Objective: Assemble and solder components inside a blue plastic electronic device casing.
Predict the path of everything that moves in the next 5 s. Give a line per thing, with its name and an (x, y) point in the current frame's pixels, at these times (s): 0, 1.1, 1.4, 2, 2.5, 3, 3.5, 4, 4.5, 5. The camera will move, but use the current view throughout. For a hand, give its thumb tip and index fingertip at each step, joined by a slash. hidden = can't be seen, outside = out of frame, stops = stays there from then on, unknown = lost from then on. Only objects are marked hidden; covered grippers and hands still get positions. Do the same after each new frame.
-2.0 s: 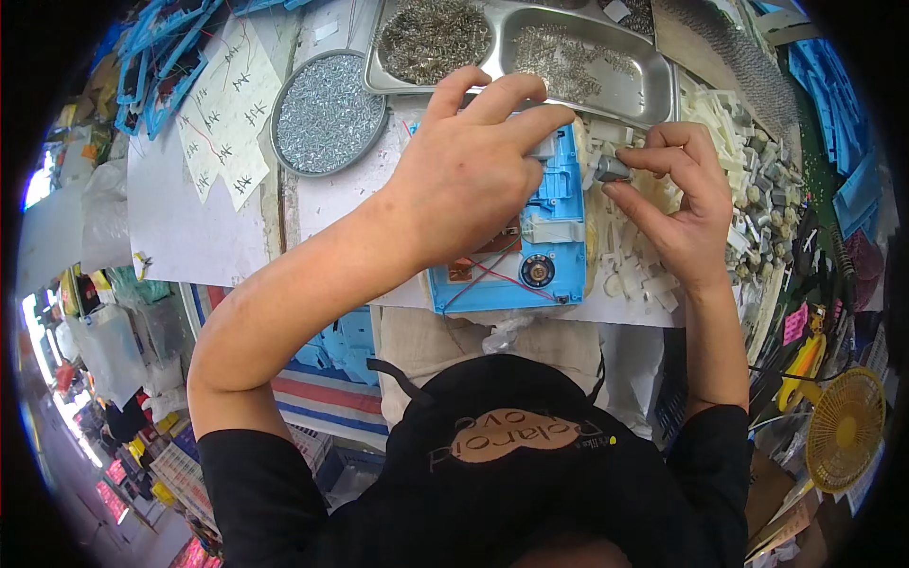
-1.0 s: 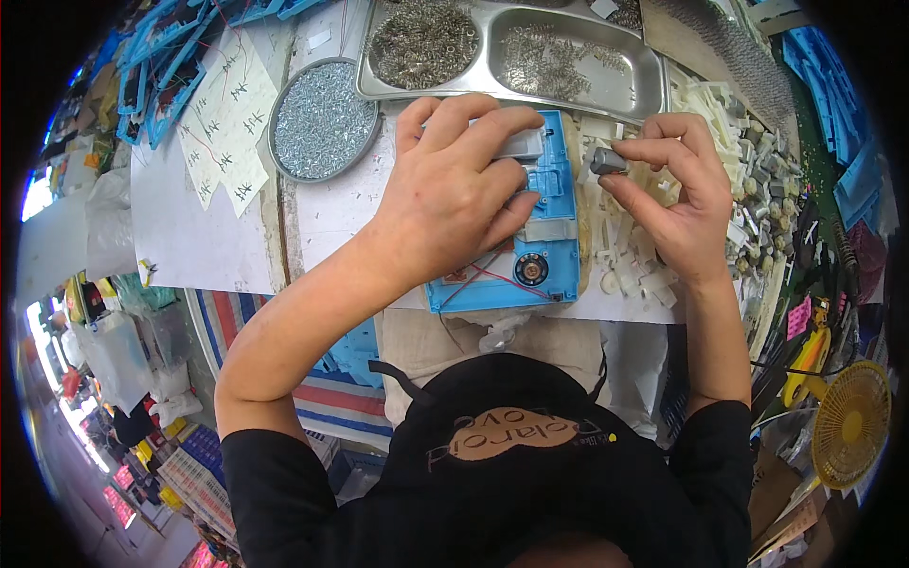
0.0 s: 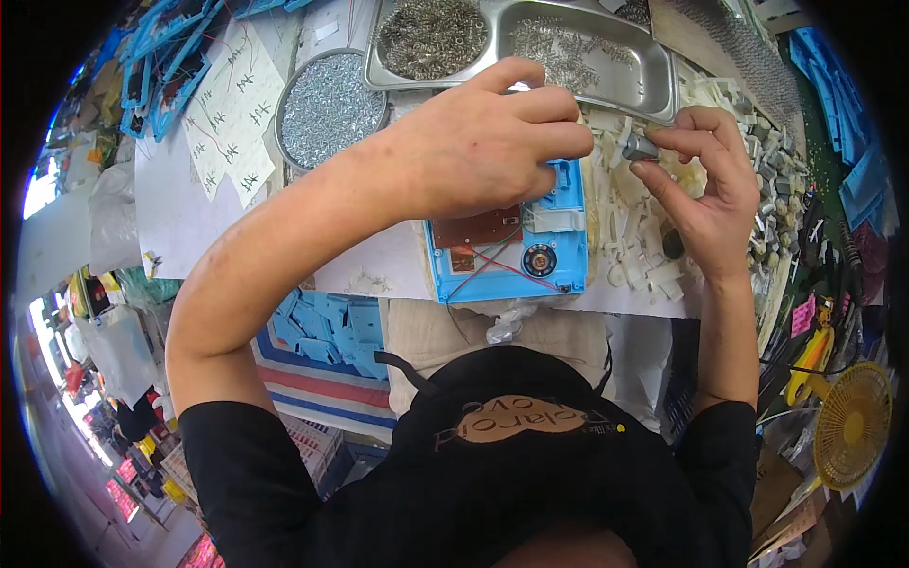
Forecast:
small grey metal DC motor: (641, 148) (580, 226) (471, 294) (359, 205) (352, 202) stops
left hand: (518, 183)/(528, 178) (560, 260)/(549, 235) (454, 293)/(457, 285) (357, 202)/(363, 226) (337, 223)/(334, 230) (376, 258)/(368, 249) (392, 265)/(386, 257) (464, 239)/(463, 225) (497, 196)/(510, 166) (502, 213)/(519, 180)
right hand: (640, 169)/(654, 132) (588, 237)/(608, 199) (520, 305)/(514, 260) (563, 197)/(572, 189) (561, 196)/(550, 179) (560, 199)/(544, 185) (572, 190)/(554, 168) (567, 185)/(560, 173) (549, 211)/(543, 196) (558, 199)/(543, 180)

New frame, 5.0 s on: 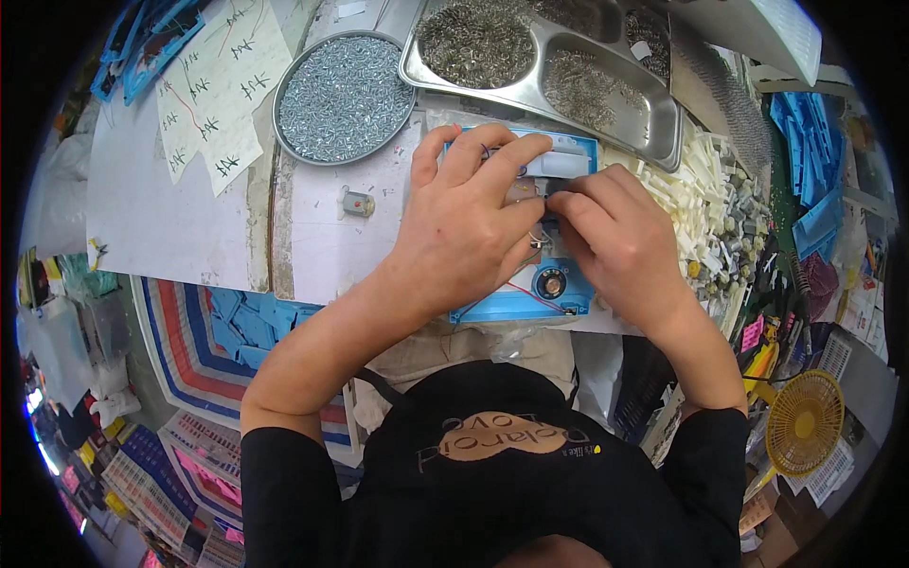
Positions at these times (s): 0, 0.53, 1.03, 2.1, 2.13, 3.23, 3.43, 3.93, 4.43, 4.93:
small grey metal DC motor: (358, 204) (358, 204) (358, 204) (358, 204) (358, 204) (657, 227) (591, 212) (577, 206) stops
left hand: (516, 235)/(539, 204) (520, 245)/(533, 210) (506, 243)/(526, 220) (333, 208)/(339, 182) (327, 211)/(327, 182) (541, 252)/(545, 217) (536, 268)/(548, 253) (522, 279)/(541, 259) (488, 297)/(509, 262) (445, 207)/(443, 188)
right hand: (570, 227)/(566, 209) (570, 221)/(566, 206) (567, 214)/(565, 209) (597, 223)/(564, 205) (598, 220)/(567, 200) (656, 249)/(668, 209) (604, 228)/(608, 195) (591, 223)/(589, 192) (598, 217)/(600, 176) (519, 201)/(512, 188)

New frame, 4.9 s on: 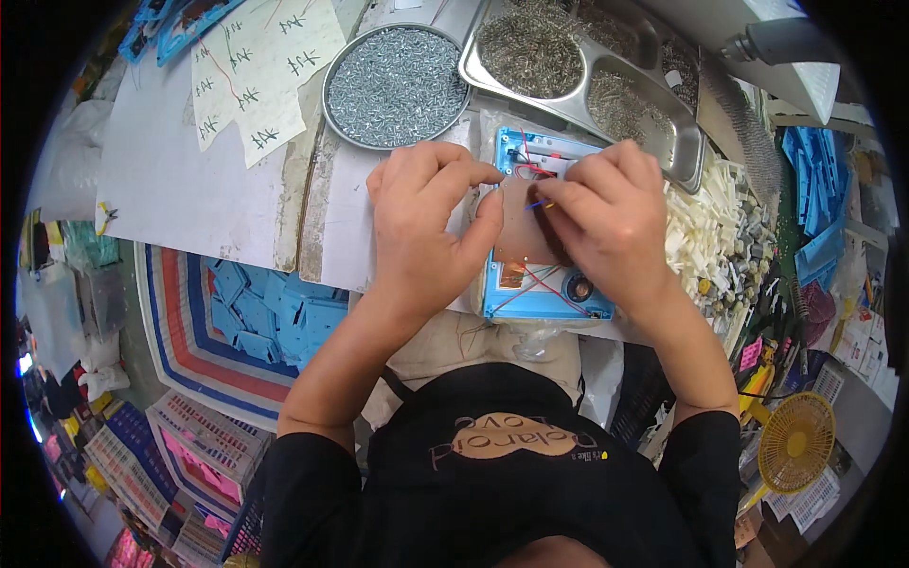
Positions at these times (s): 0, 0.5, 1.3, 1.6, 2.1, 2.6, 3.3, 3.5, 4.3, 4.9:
left hand: (489, 204)/(491, 185) (585, 221)/(608, 195) (581, 211)/(583, 201) (588, 217)/(591, 206) (585, 220)/(597, 211) (583, 212)/(593, 206) (589, 213)/(600, 206) stops
right hand: (557, 206)/(555, 193) (606, 212)/(615, 205) (674, 268)/(688, 262) (781, 356)/(779, 342) (791, 396)/(792, 385) (693, 309)/(705, 287) (663, 291)/(683, 270) (661, 292)/(683, 272) (691, 310)/(715, 290) (686, 320)/(714, 295)

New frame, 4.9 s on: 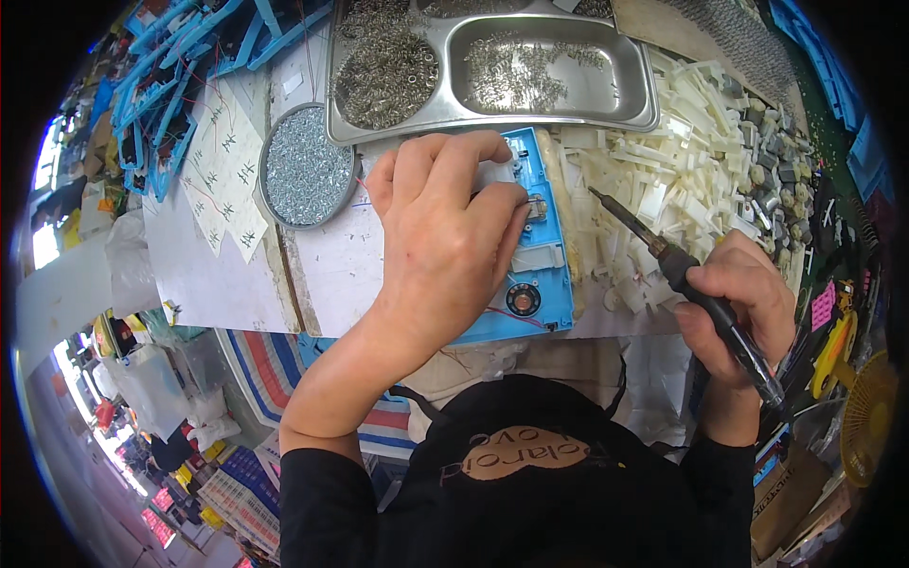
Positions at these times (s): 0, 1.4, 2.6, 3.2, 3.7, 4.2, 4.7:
black-handled soldering iron: (692, 285) (656, 302) (664, 297) (649, 296) (665, 296) (675, 296) (685, 283)
left hand: (509, 211)/(518, 200) (523, 233)/(525, 217) (523, 231)/(522, 217) (520, 231)/(522, 216) (520, 230)/(519, 216) (520, 231)/(519, 217) (398, 239)/(391, 212)
right hand: (664, 314)/(693, 273) (622, 325)/(649, 285) (630, 319)/(658, 278) (616, 313)/(641, 279) (631, 320)/(659, 278) (640, 313)/(668, 275) (663, 307)/(687, 268)

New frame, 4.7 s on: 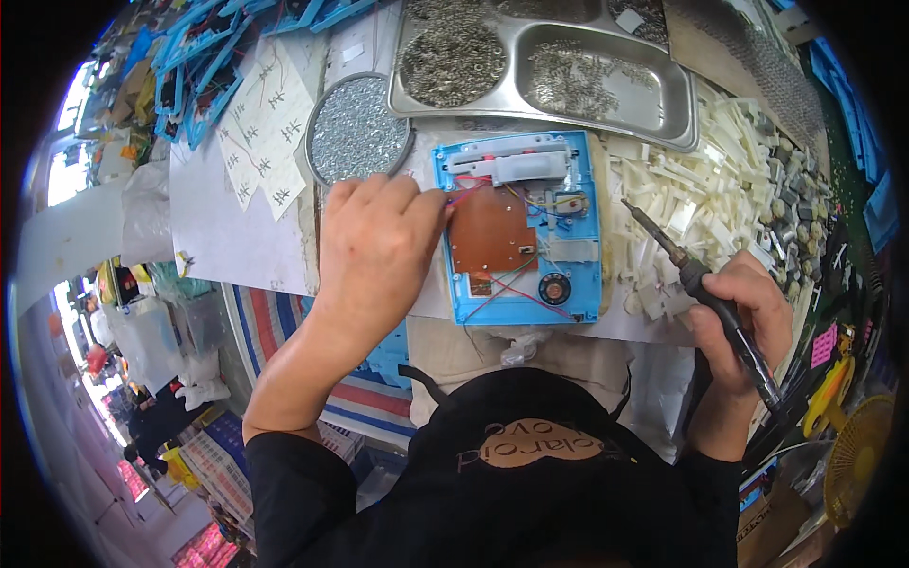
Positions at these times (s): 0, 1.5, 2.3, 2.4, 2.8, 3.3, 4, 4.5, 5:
black-handled soldering iron: (706, 291) (577, 182) (619, 271) (619, 270) (615, 276) (617, 274) (629, 271) stops
left hand: (440, 216)/(439, 188) (511, 203)/(501, 199) (513, 195)/(497, 194) stops
right hand: (684, 311)/(710, 277) (545, 203)/(550, 145) (597, 274)/(611, 254) (595, 273)/(609, 254) (598, 278)/(591, 263) (602, 277)/(592, 264) (611, 272)/(615, 252) (604, 264)/(603, 240) (608, 266)/(610, 243)

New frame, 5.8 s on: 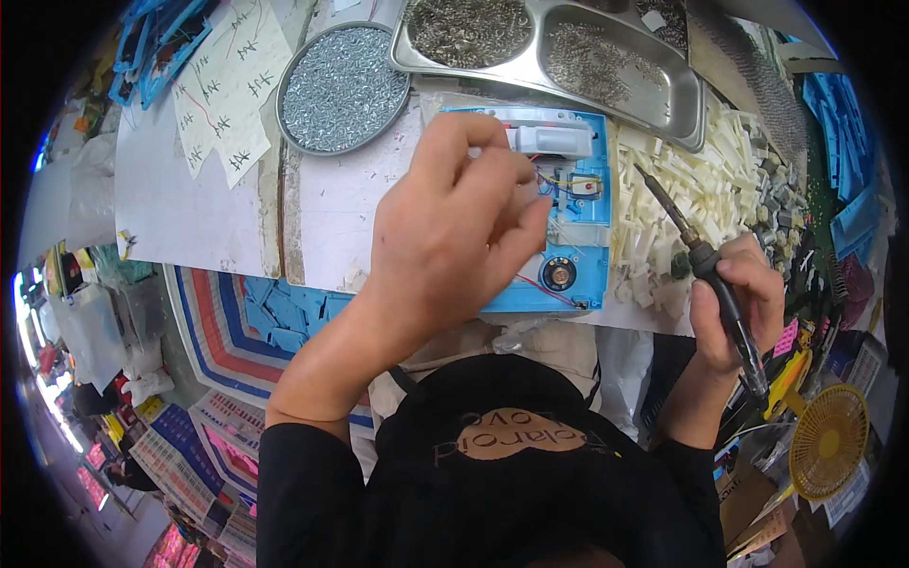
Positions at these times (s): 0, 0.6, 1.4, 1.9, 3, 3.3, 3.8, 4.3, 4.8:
black-handled soldering iron: (709, 270) (698, 271) (641, 257) (640, 255) (642, 259) (652, 262) (657, 262) (706, 274) (699, 278)
left hand: (528, 194)/(523, 175) (515, 167)/(512, 156) (520, 181)/(507, 176) (521, 179)/(509, 168) (521, 179)/(508, 164) (521, 179)/(509, 165) (524, 178)/(508, 171) (544, 229)/(550, 205) (557, 221)/(567, 208)
right hand: (689, 282)/(724, 263) (677, 280)/(712, 258) (615, 255)/(635, 233) (613, 253)/(631, 228) (615, 259)/(638, 238) (624, 259)/(647, 238) (629, 260)/(655, 239) (682, 289)/(719, 266) (681, 295)/(716, 270)

